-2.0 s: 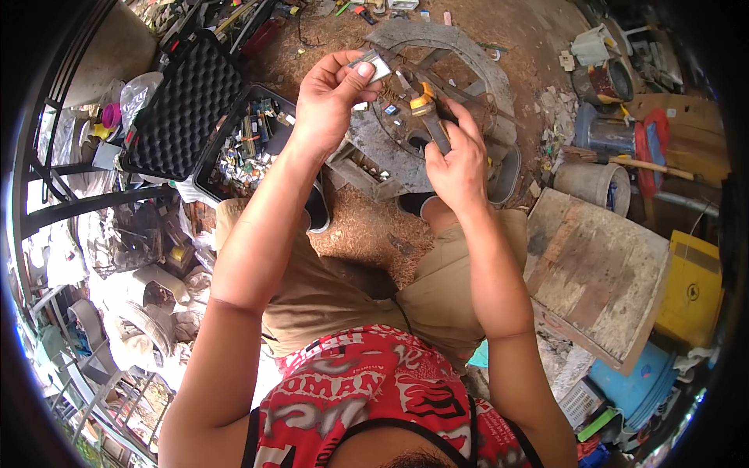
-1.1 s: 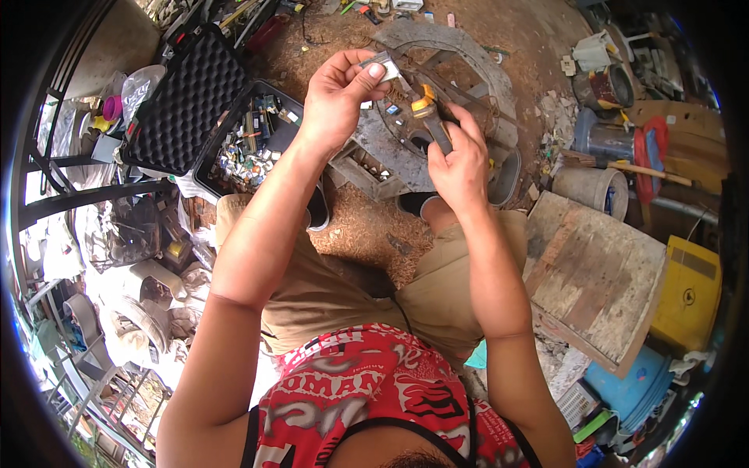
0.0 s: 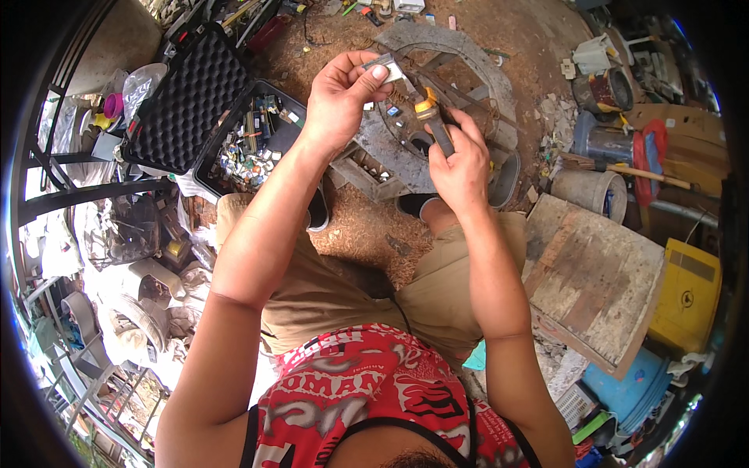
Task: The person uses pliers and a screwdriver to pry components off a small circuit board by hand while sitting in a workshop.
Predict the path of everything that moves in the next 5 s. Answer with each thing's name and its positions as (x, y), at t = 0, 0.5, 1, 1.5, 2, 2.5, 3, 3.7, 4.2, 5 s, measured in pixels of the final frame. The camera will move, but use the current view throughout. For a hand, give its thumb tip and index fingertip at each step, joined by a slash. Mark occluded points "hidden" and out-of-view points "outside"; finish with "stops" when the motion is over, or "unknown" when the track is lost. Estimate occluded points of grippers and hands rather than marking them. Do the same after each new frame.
right hand: (438, 145)/(438, 128) (441, 142)/(434, 130) (432, 151)/(426, 145) (444, 146)/(447, 121) (446, 148)/(448, 123) (447, 148)/(449, 125) (447, 147)/(448, 124) (443, 148)/(447, 128) (442, 160)/(430, 149) (434, 154)/(438, 130)

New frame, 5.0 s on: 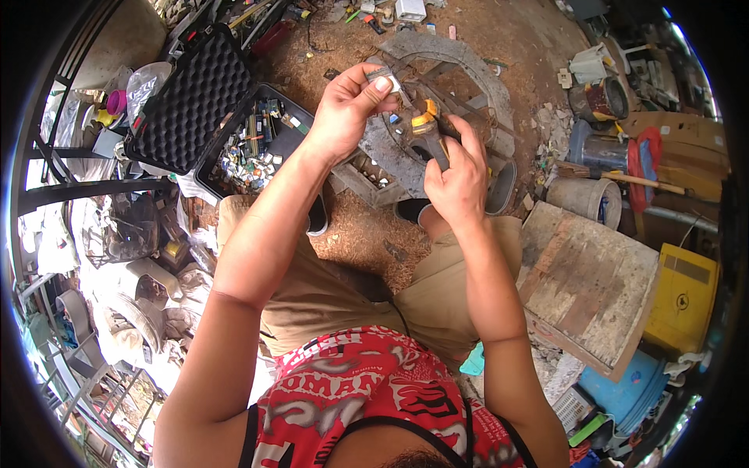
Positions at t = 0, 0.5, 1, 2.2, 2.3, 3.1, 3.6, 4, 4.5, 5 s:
yellow and black cutting pliers: (428, 122) (430, 122) (430, 123) (421, 136) (422, 137) (432, 129) (417, 136) (418, 137) (420, 142) (415, 148)
left hand: (386, 79)/(392, 77) (387, 79)/(391, 75) (387, 79)/(393, 77) (369, 76)/(390, 80) stops
right hand: (435, 159)/(439, 136) (439, 158)/(441, 135) (437, 159)/(443, 140) (430, 171)/(419, 168) (428, 176)/(417, 175) (437, 168)/(433, 137) (435, 172)/(427, 144) (435, 171)/(422, 145) (435, 177)/(426, 170) (419, 196)/(415, 199)

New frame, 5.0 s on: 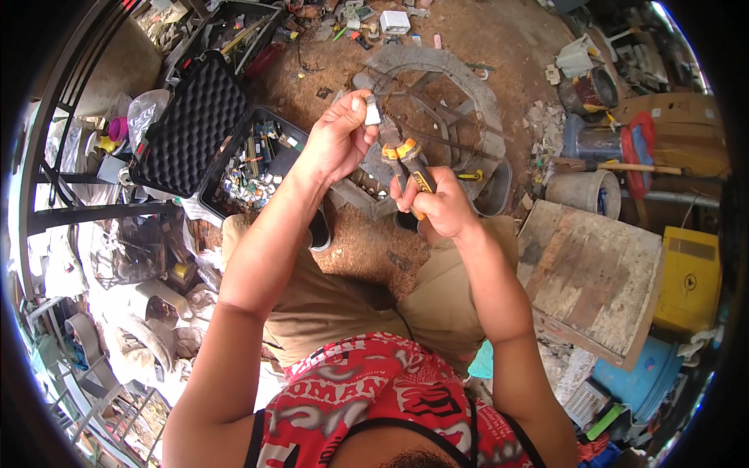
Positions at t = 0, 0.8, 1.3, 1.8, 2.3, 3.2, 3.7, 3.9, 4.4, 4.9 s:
yellow and black cutting pliers: (404, 157) (413, 159) (427, 149) (420, 151) (416, 149) (450, 162) (464, 156) (456, 157) (455, 170) (460, 176)
small green circuit board: (370, 111) (383, 116) (391, 110) (385, 112) (383, 105) (391, 160) (405, 147) (404, 150) (405, 156) (410, 157)
left hand: (355, 97)/(372, 94) (373, 106)/(387, 98) (376, 106)/(384, 96) (388, 129)/(389, 90) (386, 124)/(385, 89) (389, 173)/(409, 151) (395, 140)/(419, 127) (398, 126)/(402, 160) (401, 132)/(395, 159) (406, 134)/(395, 166)
right hand: (411, 202)/(407, 206) (431, 185)/(426, 183) (441, 182)/(432, 184) (436, 184)/(425, 182) (430, 196)/(416, 191) (503, 175)/(484, 154) (501, 175)/(494, 163) (494, 181)/(484, 164) (484, 192)/(478, 177) (488, 194)/(475, 192)

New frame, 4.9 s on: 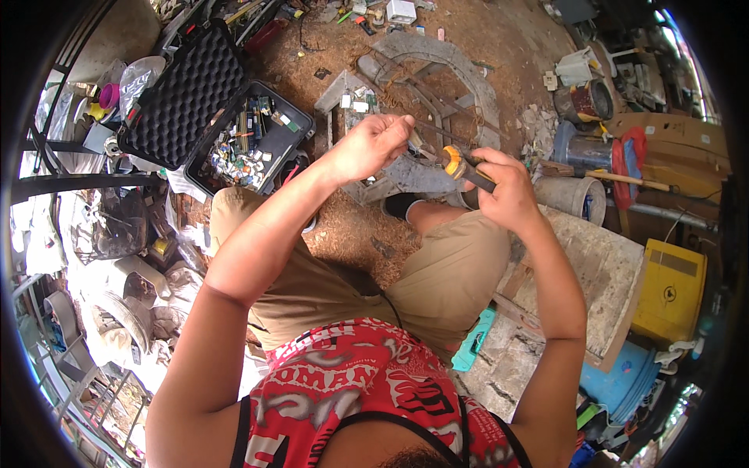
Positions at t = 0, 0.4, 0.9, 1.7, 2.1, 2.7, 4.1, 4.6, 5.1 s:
yellow and black cutting pliers: (460, 165) (466, 163) (443, 163) (454, 132) (454, 132) (452, 122) (450, 151) (449, 160) (446, 162)
small green circuit board: (414, 140) (414, 152) (397, 107) (406, 105) (407, 110) (406, 111) (387, 146) (391, 145) (403, 141)
left hand: (413, 117)/(397, 148) (420, 132)/(420, 149) (400, 100)/(400, 94) (397, 102)/(393, 93) (401, 109)/(395, 100) (402, 108)/(398, 97) (402, 138)/(413, 140) (404, 116)/(417, 132) (402, 107)/(384, 139)
right hand: (486, 185)/(473, 181) (501, 178)/(496, 167) (460, 205)/(438, 190) (469, 170)/(467, 141) (473, 167)/(468, 140) (473, 154)/(473, 135) (497, 167)/(476, 150) (482, 180)/(473, 174) (471, 183)/(463, 176)

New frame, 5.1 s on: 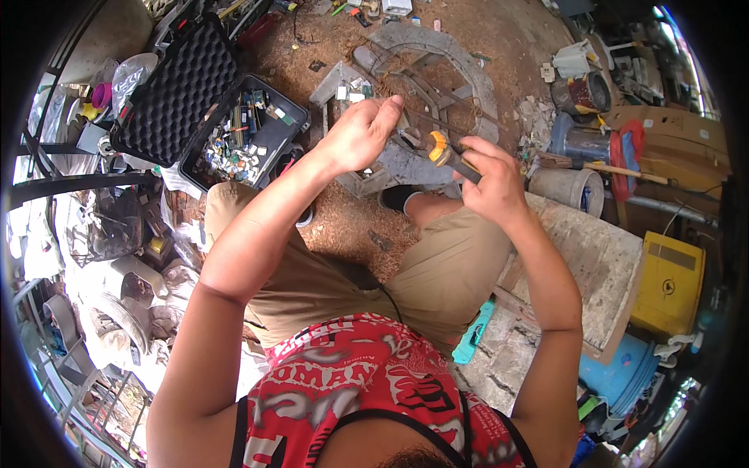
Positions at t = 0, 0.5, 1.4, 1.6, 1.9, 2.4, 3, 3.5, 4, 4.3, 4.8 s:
yellow and black cutting pliers: (446, 153) (451, 156) (456, 162) (457, 157) (457, 134) (445, 125) (442, 144) (459, 140) (462, 116) (468, 100) (455, 96)
small green circuit board: (401, 132) (403, 140) (411, 128) (409, 121) (390, 86) (398, 96) (399, 116) (397, 138) (390, 152) (382, 91) (384, 83)
bent silver metal shield: hidden hidden hidden hidden hidden hidden hidden hidden (420, 118) (424, 83) hidden
left hand: (400, 97)/(382, 131) (409, 111)/(389, 139) (403, 130)/(431, 123) (403, 118)/(425, 117) (386, 83)/(405, 83) (396, 99)/(412, 95) (398, 115)/(414, 115) (389, 148)/(387, 147) (387, 148)/(392, 145) (380, 97)/(379, 99) (380, 80)/(386, 69)
right hand: (471, 175)/(463, 167) (477, 186)/(468, 190) (474, 193)/(469, 198) (477, 186)/(462, 185) (481, 171)/(470, 139) (469, 161)/(462, 138) (462, 176)/(448, 173) (509, 161)/(493, 161) (509, 144)/(501, 146) (500, 142)/(492, 140) (477, 122)/(470, 104)

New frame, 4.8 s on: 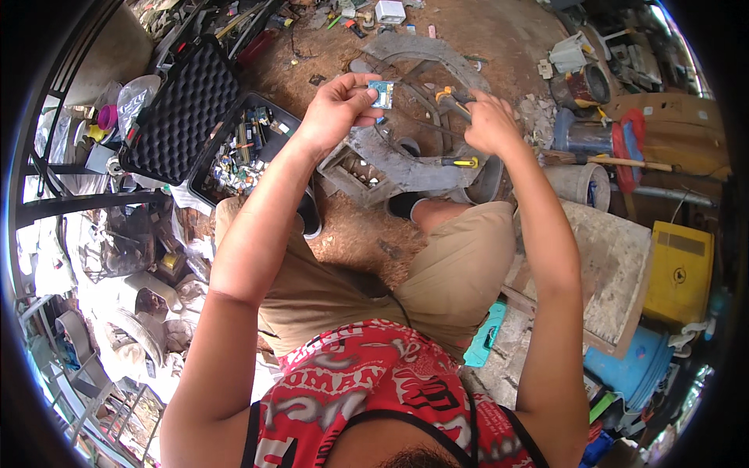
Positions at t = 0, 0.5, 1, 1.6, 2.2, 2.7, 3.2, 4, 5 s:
yellow and black cutting pliers: (451, 102) (412, 90) (415, 96) (430, 95) (437, 86) (429, 101) (472, 93) (398, 162) (412, 159)
small green circuit board: (379, 95) (397, 110) (402, 119) (407, 116) (397, 120) (394, 117) (368, 122) (371, 114) (391, 140)
left hand: (375, 92)/(380, 81) (387, 102)/(396, 104) (390, 100)/(399, 114) (393, 103)/(397, 114) (381, 107)/(392, 115) (377, 104)/(396, 108) (342, 88)/(393, 96) (351, 83)/(406, 82) (345, 77)/(424, 113)
right hand: (474, 125)/(467, 108) (401, 127)/(413, 96) (403, 131)/(414, 100) (399, 128)/(421, 104) (396, 102)/(408, 99) (410, 125)/(414, 115) (438, 114)/(438, 109) (398, 172)/(404, 162) (397, 160)/(400, 129)

